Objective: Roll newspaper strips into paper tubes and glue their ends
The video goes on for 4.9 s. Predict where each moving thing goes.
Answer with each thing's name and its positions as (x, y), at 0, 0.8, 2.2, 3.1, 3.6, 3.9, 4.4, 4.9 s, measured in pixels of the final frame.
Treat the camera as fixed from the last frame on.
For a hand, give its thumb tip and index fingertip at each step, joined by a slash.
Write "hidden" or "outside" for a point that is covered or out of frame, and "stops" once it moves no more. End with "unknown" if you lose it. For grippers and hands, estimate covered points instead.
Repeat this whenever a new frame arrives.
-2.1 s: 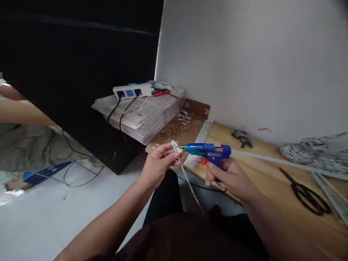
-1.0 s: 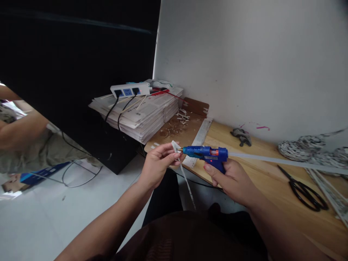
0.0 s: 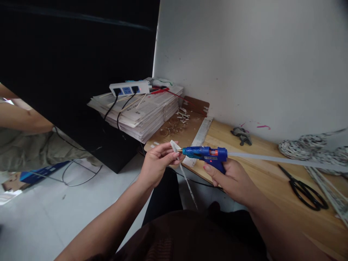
blue hot glue gun: (210, 154) (205, 147) (177, 128) (182, 132) stops
rolled newspaper tube: (186, 180) (179, 180) (173, 185) (220, 156) (224, 165) (245, 196) (245, 204) (216, 166)
left hand: (180, 154)/(178, 144) (170, 153)/(168, 143) (168, 167)/(165, 164) (214, 147)/(210, 143) (218, 153)/(212, 151) (215, 156)/(210, 154) (210, 156)/(207, 151) (201, 154)/(201, 150)
right hand: (205, 165)/(200, 163) (199, 157)/(197, 158) (173, 130)/(171, 135) (219, 159)/(218, 164) (219, 166)/(219, 172) (219, 167)/(218, 180) (215, 166)/(209, 178) (209, 162)/(203, 158)

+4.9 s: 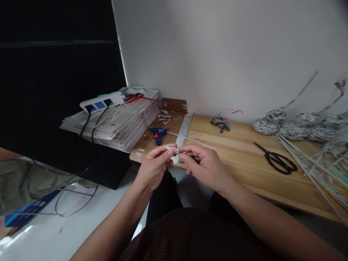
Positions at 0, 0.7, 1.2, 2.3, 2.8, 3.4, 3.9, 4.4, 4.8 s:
rolled newspaper tube: (188, 157) (180, 165) (181, 167) (179, 166) (182, 166) (185, 167) (187, 168) (167, 168) (171, 171)
left hand: (173, 150)/(173, 147) (168, 168)/(168, 164) (173, 165)/(171, 160) (172, 160)/(171, 158) (173, 163)/(171, 163) (174, 163)/(174, 163) (171, 165)/(173, 166) (154, 167)/(154, 166) (135, 165)/(134, 165)
right hand: (180, 156)/(176, 153) (181, 166)/(175, 167) (185, 166)/(177, 165) (187, 170)/(176, 163) (186, 168)/(177, 164) (188, 170)/(181, 165) (189, 172)/(185, 167) (171, 170)/(170, 171) (150, 160)/(151, 163)

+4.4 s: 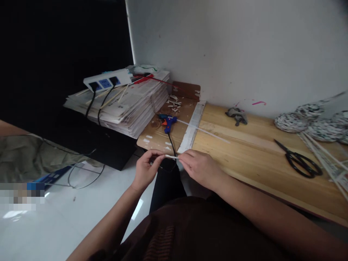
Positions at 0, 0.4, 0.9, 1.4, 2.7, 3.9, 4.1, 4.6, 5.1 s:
rolled newspaper tube: (177, 158) (181, 162) (176, 154) (157, 146) (157, 154) (179, 152) (193, 149) (225, 165) (235, 174)
left hand: (164, 156)/(163, 155) (143, 152)/(141, 152) (145, 149)/(145, 148) (147, 150)/(147, 150) unknown
right hand: (182, 161)/(180, 162) (159, 148)/(160, 151) (156, 145)/(157, 147) (157, 145)/(157, 147) (159, 153)/(157, 154) (175, 150)/(177, 151) (187, 143)/(188, 145) (213, 131)/(211, 135) (225, 150)/(219, 154)

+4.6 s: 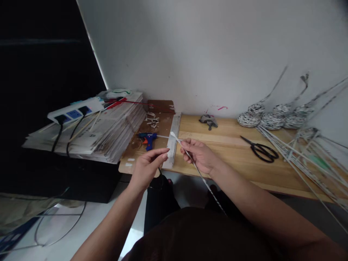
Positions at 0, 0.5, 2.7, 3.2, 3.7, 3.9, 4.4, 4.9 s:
blue hot glue gun: (149, 138) (149, 138) (149, 138) (149, 138) (149, 138) (149, 138) (143, 139) (143, 146)
rolled newspaper tube: (198, 171) (209, 176) hidden hidden hidden hidden hidden hidden
left hand: (167, 155)/(168, 150) (186, 142)/(183, 143) unknown
right hand: (182, 143)/(184, 146) (196, 157)/(194, 161) (299, 157)/(294, 156) unknown

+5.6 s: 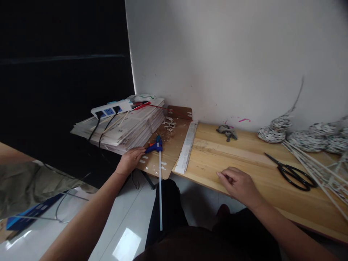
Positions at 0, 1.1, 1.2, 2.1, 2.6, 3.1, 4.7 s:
newspaper strip: (186, 147) (186, 147) (188, 146) (200, 144) (204, 153) (205, 157) (205, 161)
left hand: (143, 153)/(146, 152) (146, 155)/(149, 147) (155, 154)/(157, 149) (206, 150)/(200, 146) (215, 134)/(211, 126) (219, 134)/(217, 122) (231, 216)/(227, 216)
right hand: (219, 175)/(223, 181) (187, 166)/(185, 169) (190, 163)/(187, 167) (217, 148)/(218, 153) (231, 139)/(225, 148) (228, 135)/(225, 135) (237, 126)/(236, 130)

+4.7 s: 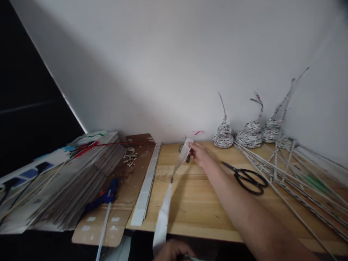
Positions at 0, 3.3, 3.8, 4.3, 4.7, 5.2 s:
newspaper strip: (169, 192) (188, 198) (189, 192) (188, 191) (188, 189) (185, 192)
left hand: outside (172, 162)/(173, 160) unknown
right hand: (188, 143)/(190, 147) (181, 151)/(182, 152) (182, 155)/(183, 156) (181, 152)/(183, 155) (181, 149)/(183, 153) (177, 153)/(178, 155)

